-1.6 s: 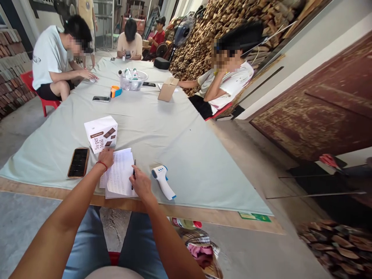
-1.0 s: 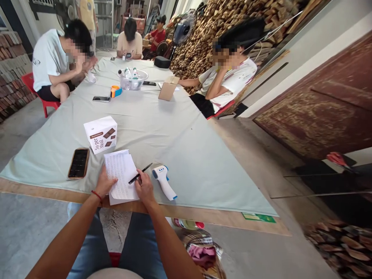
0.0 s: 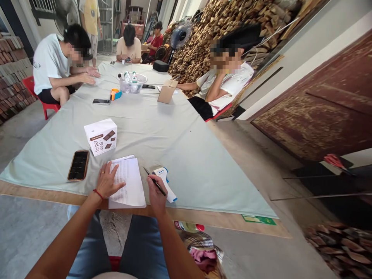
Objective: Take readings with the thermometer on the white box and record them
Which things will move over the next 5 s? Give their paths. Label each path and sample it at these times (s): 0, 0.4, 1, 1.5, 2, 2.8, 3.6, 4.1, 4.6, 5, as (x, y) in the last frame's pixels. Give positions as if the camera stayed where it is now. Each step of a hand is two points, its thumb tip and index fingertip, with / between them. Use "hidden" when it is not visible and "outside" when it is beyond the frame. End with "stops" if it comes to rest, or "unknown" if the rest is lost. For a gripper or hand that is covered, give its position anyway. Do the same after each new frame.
black pen: (155, 182) (150, 180) (147, 180) (145, 183) stops
left hand: (123, 184)/(117, 166) (127, 191)/(123, 171) (128, 190)/(128, 182) stops
right hand: (149, 179)/(148, 178) (143, 174)/(141, 175) (135, 179)/(135, 181) stops

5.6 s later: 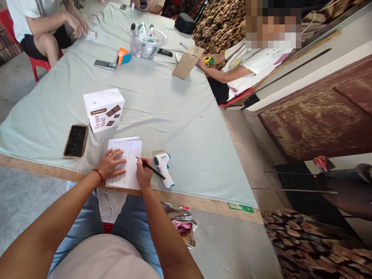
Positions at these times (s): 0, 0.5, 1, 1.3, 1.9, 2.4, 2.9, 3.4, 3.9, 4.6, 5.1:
white Super Meal box: (104, 110) (104, 110) (103, 108) (114, 131) (114, 133) stops
white and blue infrared thermometer: (164, 169) (164, 169) (160, 161) (155, 154) (126, 143) (125, 142) (125, 144) (133, 151) (154, 163) (165, 168) (160, 159)
black pen: (151, 168) (135, 164) stops
left hand: (125, 171)/(126, 163) (109, 144)/(101, 133) (102, 125)/(89, 114) (105, 140)/(101, 132) (106, 141)/(104, 134) (106, 141)/(103, 134) (106, 141)/(103, 134) (106, 142)/(102, 132) (107, 141)/(104, 133) (108, 140)/(104, 133) (110, 143)/(103, 136)
right hand: (140, 160)/(138, 161) (143, 163)/(139, 151) (156, 167)/(162, 163) (149, 159)/(146, 161) (121, 149)/(121, 155) (120, 149)/(121, 153) (119, 150)/(121, 154) (127, 158)/(126, 159) (150, 168)/(149, 165) (159, 172)/(156, 177) (156, 165)/(161, 160)

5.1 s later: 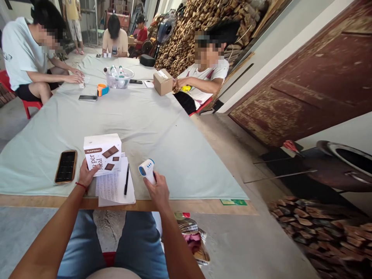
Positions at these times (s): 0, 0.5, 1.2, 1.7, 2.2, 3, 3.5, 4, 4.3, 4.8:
white Super Meal box: (103, 153) (94, 136) (98, 141) stops
white and blue infrared thermometer: (148, 171) (153, 177) stops
black pen: (127, 180) (127, 180) (133, 182) (138, 184) (135, 181) stops
left hand: (100, 164)/(94, 159) (96, 149)/(86, 145) (113, 181)/(113, 173) (118, 189)/(117, 181) stops
right hand: (146, 178)/(150, 172) (136, 175)/(138, 169) unknown

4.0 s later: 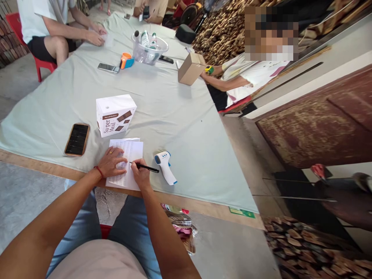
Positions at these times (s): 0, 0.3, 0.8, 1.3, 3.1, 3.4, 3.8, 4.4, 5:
white Super Meal box: (116, 115) (116, 115) (116, 115) (116, 115) (112, 114) (120, 129) stops
white and blue infrared thermometer: (166, 167) (166, 167) (166, 167) (166, 167) (160, 160) (154, 152) (134, 140) (131, 139) (130, 139)
black pen: (145, 167) (146, 167) (145, 167) (147, 167) (152, 170) stops
left hand: (125, 172)/(125, 163) (125, 172)/(126, 163) (125, 172)/(125, 163) (125, 172)/(125, 163) (109, 133)/(100, 125) (108, 141)/(106, 136) stops
right hand: (134, 163)/(134, 165) (135, 163)/(134, 165) (134, 163)/(134, 165) (136, 163)/(135, 165) (158, 165)/(161, 161) (147, 158)/(146, 154) (126, 146)/(125, 154) (123, 144)/(121, 146) (123, 145)/(120, 146)

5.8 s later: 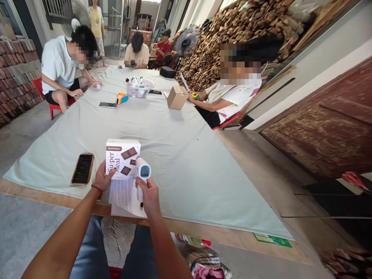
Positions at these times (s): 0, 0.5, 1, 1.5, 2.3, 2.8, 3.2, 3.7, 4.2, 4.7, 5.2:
white Super Meal box: (122, 158) (124, 158) (117, 144) (118, 142) (121, 145) stops
white and blue infrared thermometer: (143, 173) (161, 184) (174, 188) (163, 183) stops
black pen: (141, 201) (141, 201) (141, 201) (141, 201) (151, 186) (156, 201) (150, 189) stops
left hand: (114, 168)/(112, 162) (115, 167)/(112, 160) (112, 156)/(105, 149) (114, 159)/(105, 152) (129, 200)/(130, 189) (131, 200)/(132, 189) stops
right hand: (138, 177)/(138, 183) (153, 188)/(151, 193) (165, 193)/(165, 188) (158, 189)/(164, 183) (147, 186)/(144, 177) (151, 187)/(145, 183) (141, 188)/(141, 188) stops

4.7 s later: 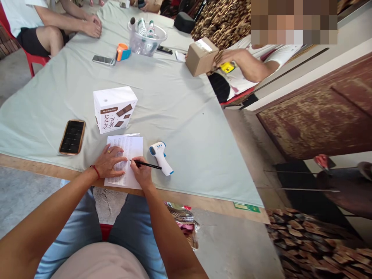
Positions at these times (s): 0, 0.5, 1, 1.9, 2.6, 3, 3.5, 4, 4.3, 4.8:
white Super Meal box: (115, 109) (115, 109) (115, 109) (115, 109) (115, 109) (115, 109) (115, 109) (116, 120) (117, 126) (117, 127)
white and blue infrared thermometer: (161, 157) (161, 157) (161, 157) (161, 157) (161, 157) (161, 157) (158, 150) (158, 149) (144, 153) (126, 151)
black pen: (146, 164) (145, 165) (147, 164) (147, 164) (147, 164) (152, 167) (134, 163) stops
left hand: (123, 173)/(125, 162) (123, 173)/(126, 162) (123, 172)/(126, 162) (123, 172)/(125, 162) (123, 172)/(126, 162) (123, 173)/(125, 162) (109, 140)/(98, 128) unknown
right hand: (133, 161)/(132, 162) (132, 161)/(132, 162) (133, 161)/(132, 162) (133, 162)/(133, 162) (134, 162)/(133, 162) (141, 158)/(137, 156) (154, 159)/(153, 149) (153, 155)/(156, 151) (140, 162)/(137, 162) (121, 158)/(121, 163)

